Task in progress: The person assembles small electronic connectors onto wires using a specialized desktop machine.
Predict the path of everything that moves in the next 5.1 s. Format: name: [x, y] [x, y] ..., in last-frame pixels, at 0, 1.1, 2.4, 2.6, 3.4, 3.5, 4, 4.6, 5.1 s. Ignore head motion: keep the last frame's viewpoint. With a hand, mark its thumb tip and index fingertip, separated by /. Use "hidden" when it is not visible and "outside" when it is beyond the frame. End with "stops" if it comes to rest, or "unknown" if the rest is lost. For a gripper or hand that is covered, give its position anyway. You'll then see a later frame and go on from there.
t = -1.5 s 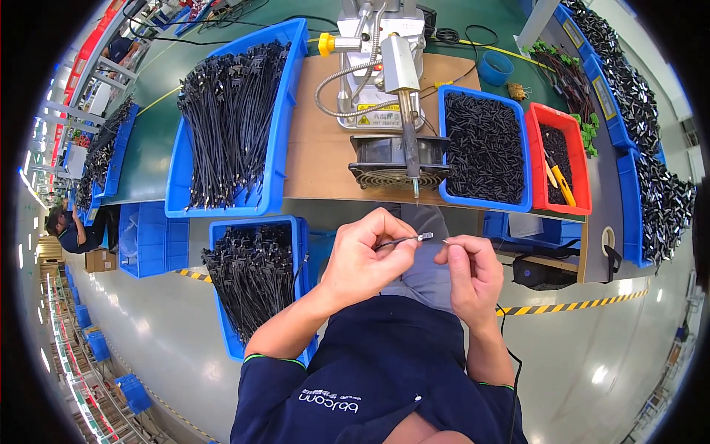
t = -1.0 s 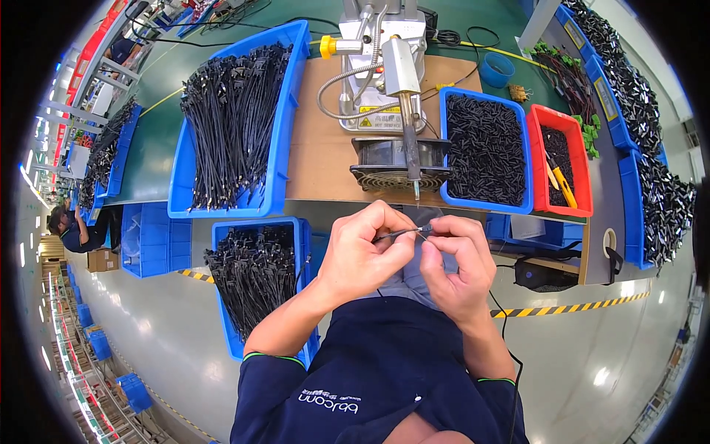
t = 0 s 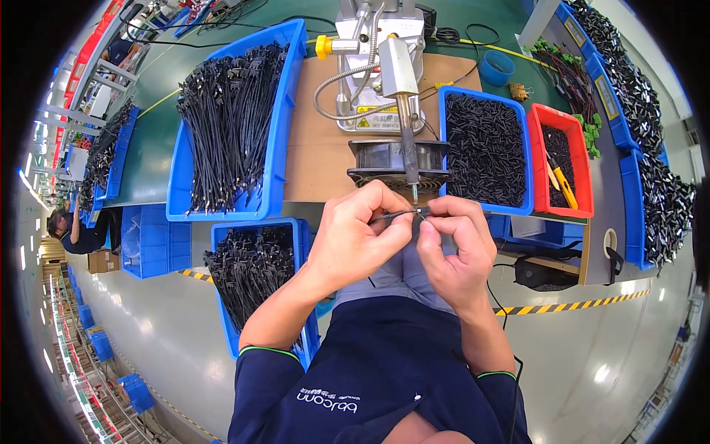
black cable with metal connector: hidden hidden hidden hidden hidden hidden [234, 55] [399, 274] [416, 278]
left hand: [397, 219]/[392, 216] [398, 221]/[393, 218] [234, 274]/[228, 272] [209, 253]/[204, 250] [280, 88]/[273, 89] [283, 83]/[274, 84] [237, 53]/[237, 49] [384, 285]/[392, 276] [404, 282]/[406, 282]
right hand: [421, 225]/[431, 225] [420, 231]/[426, 229] [493, 167]/[498, 167] [494, 164]/[501, 162] [503, 193]/[504, 181] [502, 201]/[503, 190] [493, 216]/[493, 206] [431, 261]/[431, 250] [437, 270]/[433, 255]

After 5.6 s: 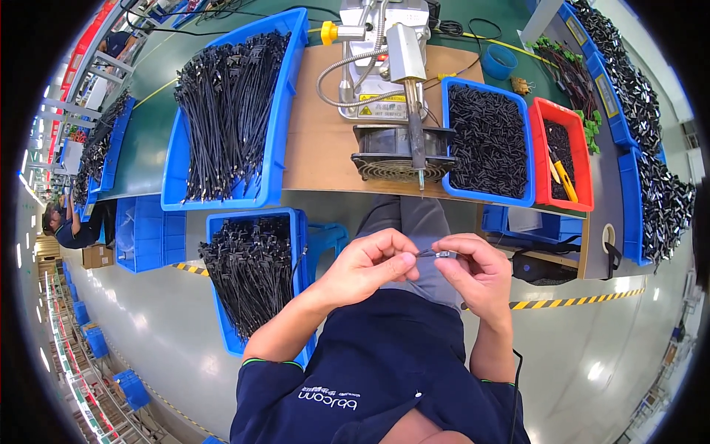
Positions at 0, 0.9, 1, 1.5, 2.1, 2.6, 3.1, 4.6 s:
black cable with metal connector: [424, 254] [415, 247] [415, 247] [403, 236] [401, 227] [402, 203] [400, 200] [352, 244]
small black component with wire lead: hidden hidden hidden [459, 238] [429, 231] [427, 208] [423, 206] hidden
left hand: [408, 262]/[413, 258] [420, 253]/[416, 248] [419, 254]/[415, 249] [408, 243]/[403, 241] [409, 231]/[404, 226] [404, 211]/[398, 206] unknown
right hand: [434, 265]/[438, 245] [436, 257]/[439, 239] [436, 256]/[438, 239] [456, 246]/[456, 242] [427, 237]/[437, 235] [427, 215]/[438, 215] [426, 212]/[435, 213] [494, 180]/[502, 175]

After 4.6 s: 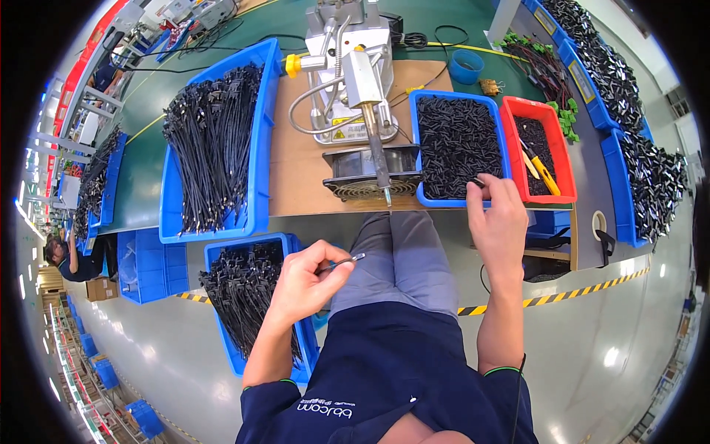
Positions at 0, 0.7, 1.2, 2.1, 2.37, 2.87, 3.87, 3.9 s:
black cable with metal connector: hidden hidden hidden hidden hidden hidden [253, 165] [275, 192]
left hand: [344, 268]/[338, 264] [222, 283]/[219, 282] [223, 147]/[223, 146] [235, 97]/[237, 99] [206, 103]/[213, 93] [252, 116]/[247, 114] [230, 182]/[247, 166] [257, 207]/[272, 194]
right hand: [470, 186]/[478, 180] [475, 159]/[481, 157] [481, 159]/[486, 156] [476, 168]/[477, 162] [481, 168]/[481, 159] [486, 182]/[486, 173] [472, 208]/[471, 198] [468, 216]/[467, 206]

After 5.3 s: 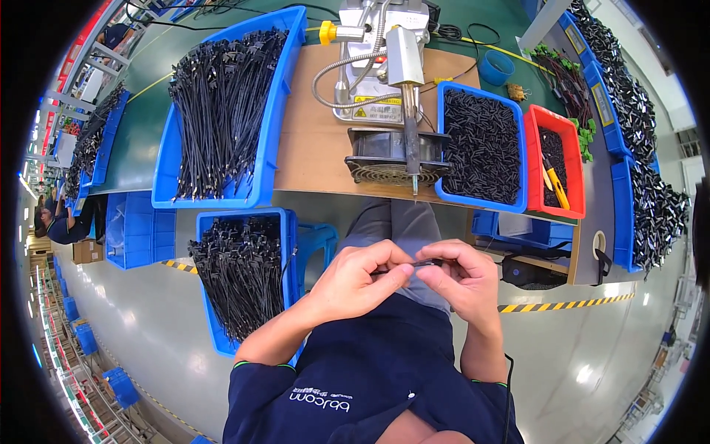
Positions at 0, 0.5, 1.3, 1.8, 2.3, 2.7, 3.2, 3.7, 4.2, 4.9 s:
black cable with metal connector: [415, 264] [418, 257] [410, 250] [404, 247] [394, 238] [391, 232] [392, 223] [394, 208] stops
small black component with wire lead: hidden hidden hidden hidden [445, 239] [419, 240] [420, 228] [419, 215] [416, 213] [413, 213]
left hand: [404, 271]/[402, 270] [406, 263]/[405, 259] [415, 257]/[412, 246] [408, 253]/[404, 250] [399, 244]/[397, 238] [398, 238]/[394, 231] [399, 229]/[395, 222] [395, 216]/[391, 208] [394, 211]/[390, 203] [396, 210]/[391, 203]
right hand: [422, 270]/[424, 250] [428, 271]/[430, 255] [428, 262]/[430, 244] [426, 260]/[428, 243] [443, 246]/[444, 238] [419, 247]/[429, 243] [418, 235]/[428, 234] [418, 223]/[429, 223] [418, 219]/[429, 220] [415, 217]/[426, 219]

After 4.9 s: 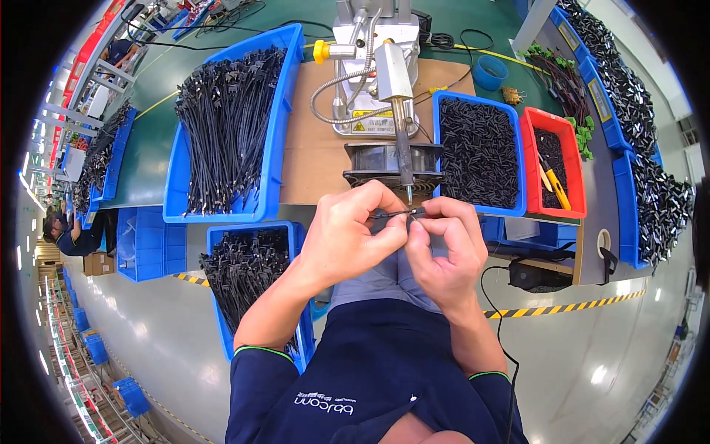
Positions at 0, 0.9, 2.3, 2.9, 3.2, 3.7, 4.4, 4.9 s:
black cable with metal connector: [390, 214] [387, 232] hidden hidden hidden hidden hidden hidden
black cable with metal connector: hidden hidden hidden hidden hidden hidden [238, 70] [330, 187]
left hand: [395, 220]/[389, 213] [397, 237]/[394, 233] [232, 279]/[232, 280] [185, 185]/[183, 177] [252, 107]/[250, 105] [273, 93]/[271, 97] [237, 78]/[231, 81] [315, 208]/[302, 186]
right hand: [413, 225]/[423, 226] [437, 238]/[441, 231] [483, 160]/[489, 159] [510, 166]/[513, 158] [502, 196]/[503, 191] [494, 215]/[494, 211] [487, 226]/[488, 221] [473, 239]/[475, 233]

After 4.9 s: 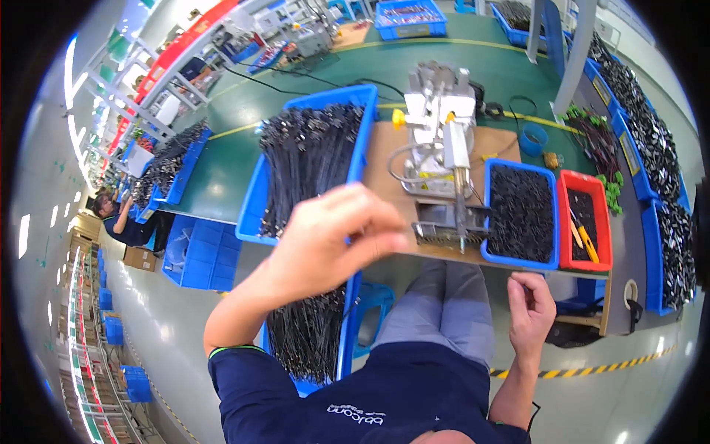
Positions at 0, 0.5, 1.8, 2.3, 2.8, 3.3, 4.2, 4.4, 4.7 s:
black cable with metal connector: [406, 228] [460, 307] [455, 293] [453, 292] [450, 292] [446, 281] [445, 263] [444, 258] [444, 257]
small black component with wire lead: hidden hidden hidden hidden [488, 293] [472, 288] [466, 268] stops
left hand: [393, 242]/[386, 224] [453, 314]/[451, 310] [454, 303]/[456, 287] [458, 297]/[455, 291] [457, 296]/[455, 293] [450, 285]/[447, 282] [450, 269]/[442, 265] [448, 264]/[442, 261] [447, 263]/[443, 260]
right hand: [510, 286]/[512, 280] [472, 305]/[472, 294] [467, 304]/[471, 291] [470, 302]/[474, 287] [472, 299]/[475, 286] [470, 295]/[479, 291] [464, 275]/[472, 274] stops

